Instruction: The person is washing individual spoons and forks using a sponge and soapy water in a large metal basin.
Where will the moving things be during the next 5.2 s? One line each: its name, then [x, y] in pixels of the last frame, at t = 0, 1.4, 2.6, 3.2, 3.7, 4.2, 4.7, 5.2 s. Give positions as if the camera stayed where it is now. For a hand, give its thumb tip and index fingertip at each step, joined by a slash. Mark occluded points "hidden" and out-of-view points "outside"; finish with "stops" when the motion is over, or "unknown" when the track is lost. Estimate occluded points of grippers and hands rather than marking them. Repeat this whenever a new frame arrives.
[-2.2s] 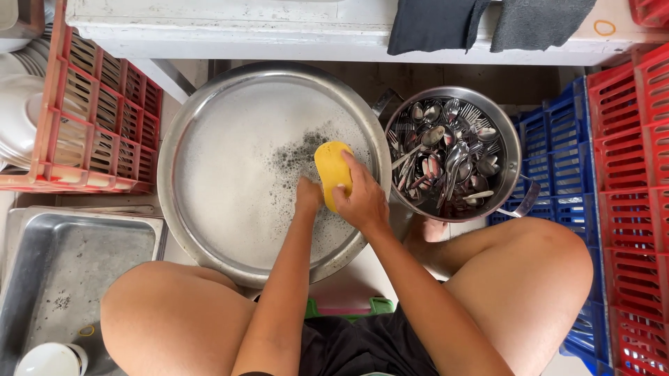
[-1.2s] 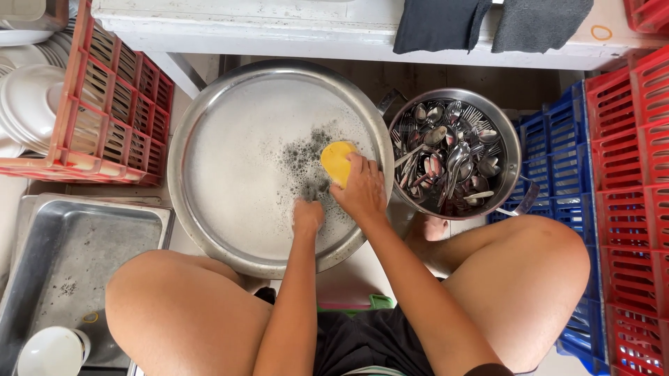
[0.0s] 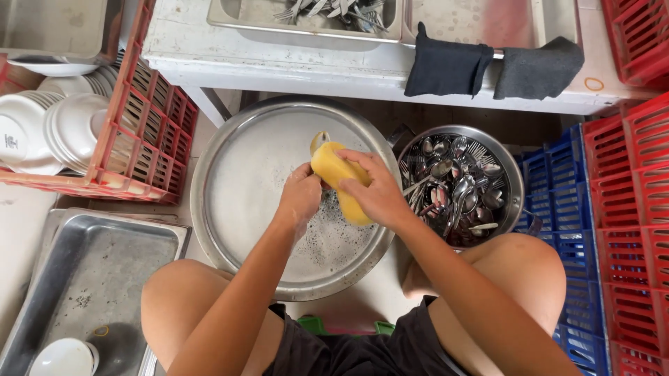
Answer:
yellow sponge: [341, 180] [352, 171] [357, 163] [339, 166] [321, 180] [333, 181] [366, 148] [352, 153]
steel spoons: [317, 159] [326, 165] [321, 161] [316, 156] [306, 143] [318, 152] [346, 163] [334, 167]
left hand: [315, 176]/[327, 167] [322, 183]/[339, 175] [318, 169]/[326, 172] [321, 165]/[334, 161] [299, 163]/[311, 140] [308, 160]/[323, 155] [331, 172]/[346, 172] [331, 178]/[333, 169]
right hand: [339, 186]/[337, 155] [355, 174]/[348, 167] [369, 163]/[357, 129] [345, 168]/[335, 145] [323, 184]/[315, 157] [338, 182]/[325, 167] [375, 144]/[370, 118] [352, 155]/[347, 134]

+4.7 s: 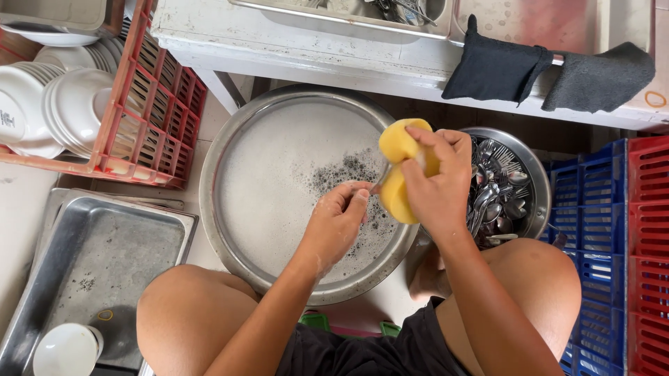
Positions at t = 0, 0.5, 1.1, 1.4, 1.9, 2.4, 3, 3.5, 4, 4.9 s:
yellow sponge: [403, 167] [387, 172] [355, 201] [356, 236] [380, 211] [394, 172] [349, 219] [367, 233] [330, 219] [326, 222]
steel spoons: [379, 183] [364, 186] [342, 197] [313, 170] [331, 160] [371, 187] [344, 171] [369, 175] [369, 173] [359, 194]
left hand: [363, 193]/[378, 191] [362, 200]/[363, 186] [334, 185]/[348, 167] [323, 175]/[328, 150] [333, 171]/[317, 145] [356, 195]/[375, 201] [333, 174]/[349, 180] [360, 194]/[367, 204] [339, 201]/[339, 198] [331, 203]/[333, 197]
right hand: [414, 163]/[412, 134] [386, 173]/[383, 151] [357, 206]/[350, 169] [355, 229]/[334, 205] [397, 208]/[372, 186] [402, 165]/[396, 142] [353, 198]/[344, 178] [370, 155]/[362, 164] [372, 161]/[363, 167] [357, 180]/[359, 179]

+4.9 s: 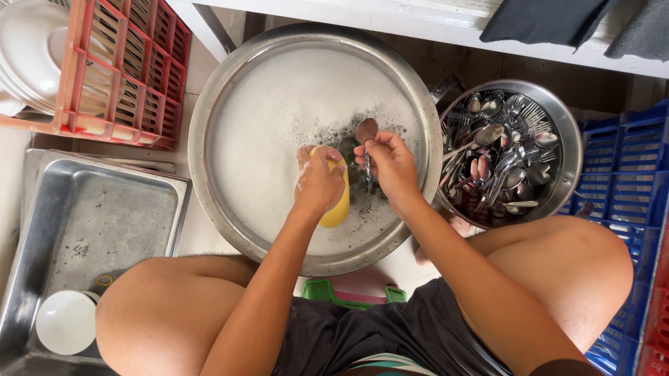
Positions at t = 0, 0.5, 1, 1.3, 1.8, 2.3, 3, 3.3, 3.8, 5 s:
yellow sponge: [333, 191] [336, 190] [346, 188] [367, 188] [423, 195] [532, 206] [581, 202] [536, 190] [393, 202] [285, 221]
steel spoons: [368, 157] [370, 183] [382, 137] [384, 145] [407, 168] [459, 182] [496, 172] [498, 177] stops
left hand: [339, 170]/[341, 163] [338, 175]/[341, 165] [341, 167]/[347, 154] [361, 156]/[365, 150] [423, 162]/[401, 140] [497, 178]/[487, 151] [529, 173]/[518, 154] [480, 147]/[472, 133] [372, 157]/[374, 153] [358, 158]/[361, 127]
right hand: [369, 143]/[372, 142] [368, 169]/[376, 157] [384, 133]/[383, 124] [392, 137]/[393, 128] [424, 158]/[421, 151] [498, 174]/[495, 166] [528, 183]/[555, 166] [491, 180]/[502, 154] [407, 175]/[406, 153] [362, 149]/[343, 146]

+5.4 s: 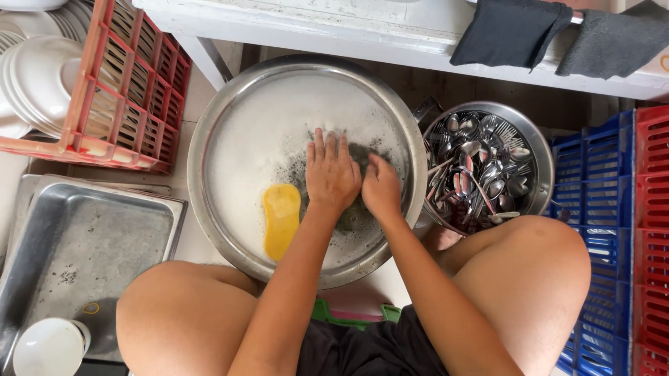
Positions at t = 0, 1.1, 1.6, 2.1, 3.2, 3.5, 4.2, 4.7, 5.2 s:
left hand: [352, 158]/[343, 136] [353, 149]/[338, 125] [365, 157]/[341, 125] [357, 154]/[337, 125] [340, 151]/[326, 126] [337, 151]/[324, 126] [335, 151]/[320, 127] [336, 154]/[320, 129] [343, 156]/[326, 131]
right hand: [369, 166]/[370, 155] [344, 181]/[357, 150] [345, 197]/[355, 168] [326, 185]/[344, 146] [362, 163]/[358, 169] [382, 145]/[373, 155] [377, 138]/[364, 143] [369, 146]/[368, 166] [358, 138]/[350, 146]

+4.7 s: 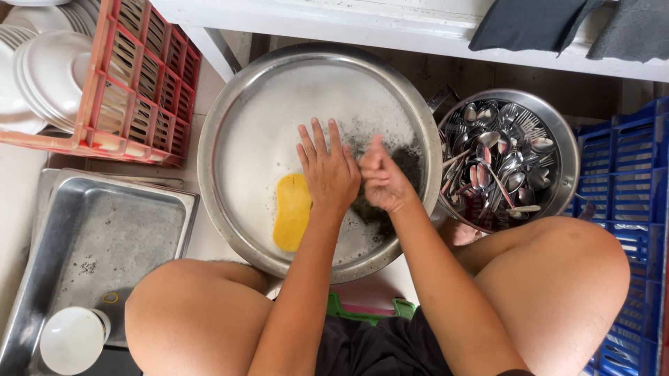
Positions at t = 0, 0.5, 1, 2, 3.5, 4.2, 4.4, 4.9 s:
left hand: [347, 147]/[331, 121] [354, 149]/[337, 124] [350, 157]/[337, 132] [391, 153]/[393, 148] [336, 134]/[363, 123] [400, 152]/[397, 145] [439, 166]/[412, 144] [355, 118]/[348, 113]
right hand: [382, 138]/[380, 160] [369, 130]/[362, 138] [369, 146]/[363, 159] [393, 155]/[392, 162] [386, 176]/[398, 174] [389, 146]/[381, 125] [409, 143]/[404, 128] [388, 176]/[366, 169]

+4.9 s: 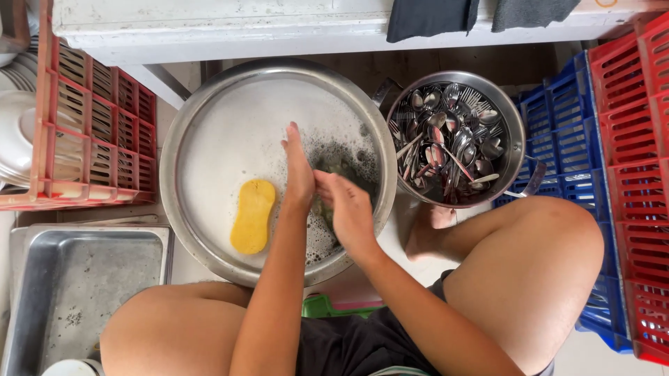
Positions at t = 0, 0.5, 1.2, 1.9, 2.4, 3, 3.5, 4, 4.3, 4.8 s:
left hand: [287, 124]/[289, 121] [272, 138]/[312, 128] [272, 141]/[314, 137] [272, 135]/[311, 125] [276, 133]/[307, 124] [358, 145]/[368, 151] [388, 155]/[370, 141] [441, 129]/[419, 110] [446, 92]/[428, 65] [466, 21]/outside
right hand: [331, 172]/[312, 169] [349, 172]/[336, 172] [353, 170]/[360, 172] [345, 183]/[350, 169] [301, 182]/[287, 177] [357, 145]/[358, 128] [388, 149]/[382, 128] [438, 135]/[443, 105] [450, 96]/[460, 67] [467, 32]/outside

